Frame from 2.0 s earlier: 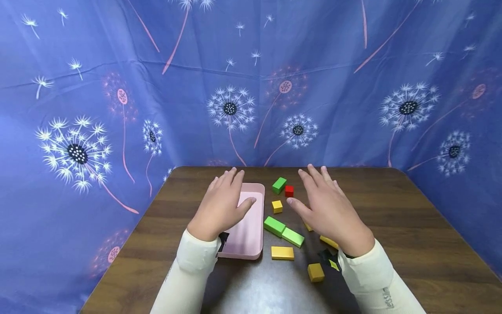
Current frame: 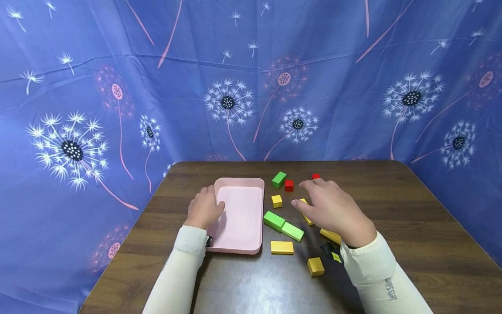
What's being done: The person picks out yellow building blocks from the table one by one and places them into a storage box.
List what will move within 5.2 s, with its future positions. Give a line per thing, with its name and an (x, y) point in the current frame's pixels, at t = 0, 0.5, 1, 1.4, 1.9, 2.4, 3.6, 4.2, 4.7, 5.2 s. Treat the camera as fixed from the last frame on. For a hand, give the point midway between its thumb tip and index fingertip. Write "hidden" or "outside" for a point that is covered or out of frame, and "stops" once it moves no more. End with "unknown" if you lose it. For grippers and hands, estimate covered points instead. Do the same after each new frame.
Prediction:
long yellow rectangular block: (307, 214) (307, 214) (307, 214) (307, 214) (307, 214) (307, 214) (307, 214) (307, 214) (290, 209) (286, 208)
right hand: (303, 198) (302, 200) (301, 201) (301, 203) (302, 205) (305, 207) (306, 208) (306, 212) stops

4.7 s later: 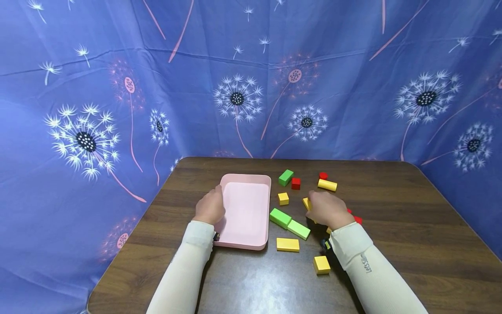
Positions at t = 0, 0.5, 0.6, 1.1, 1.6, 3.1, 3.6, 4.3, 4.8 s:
long yellow rectangular block: (307, 205) (306, 205) (306, 205) (306, 204) (306, 204) (305, 204) (305, 205) (297, 202) (289, 201)
right hand: (315, 212) (315, 213) (315, 213) (315, 214) (315, 214) (315, 210) (314, 209) (310, 207) (304, 206)

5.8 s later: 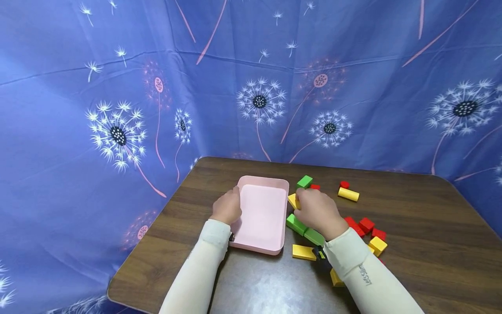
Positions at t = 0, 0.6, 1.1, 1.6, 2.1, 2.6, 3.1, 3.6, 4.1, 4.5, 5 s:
long yellow rectangular block: (294, 202) (284, 203) (276, 205) (270, 209) (264, 211) (261, 215) (260, 216) (260, 220) (260, 222) stops
right hand: (305, 210) (291, 210) (283, 210) (278, 215) (272, 217) (269, 221) (268, 224) (268, 226) (268, 229) stops

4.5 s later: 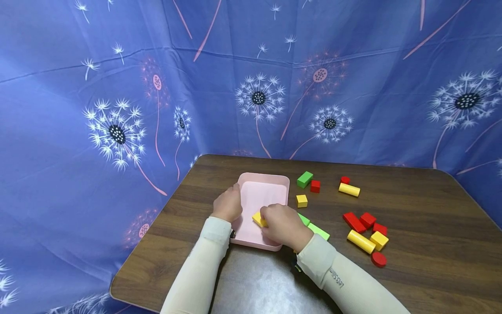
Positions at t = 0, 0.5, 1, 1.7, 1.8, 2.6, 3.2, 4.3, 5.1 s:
right hand: (269, 226) (270, 227) (270, 228) (270, 223) (271, 221) (274, 219) (279, 213) (290, 207) (294, 206)

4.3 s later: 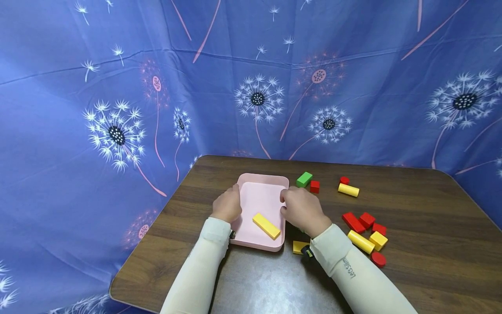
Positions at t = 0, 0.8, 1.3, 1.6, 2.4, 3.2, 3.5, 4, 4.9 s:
right hand: (289, 208) (293, 207) (297, 206) (297, 205) (298, 207) (307, 205) stops

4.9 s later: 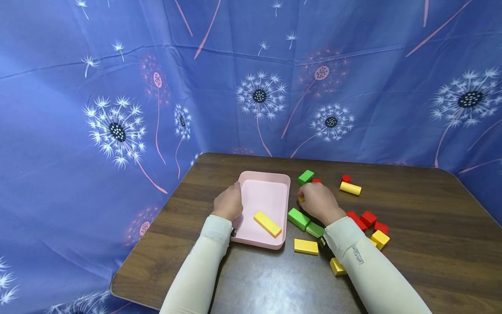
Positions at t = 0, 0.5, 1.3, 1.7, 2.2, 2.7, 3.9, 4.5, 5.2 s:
small yellow cube: (301, 199) (301, 199) (301, 199) (302, 197) (301, 192) (297, 189) (285, 190) (281, 194) (277, 201)
right hand: (307, 201) (306, 200) (307, 201) (306, 198) (305, 194) (302, 189) (291, 194) (287, 199) (283, 207)

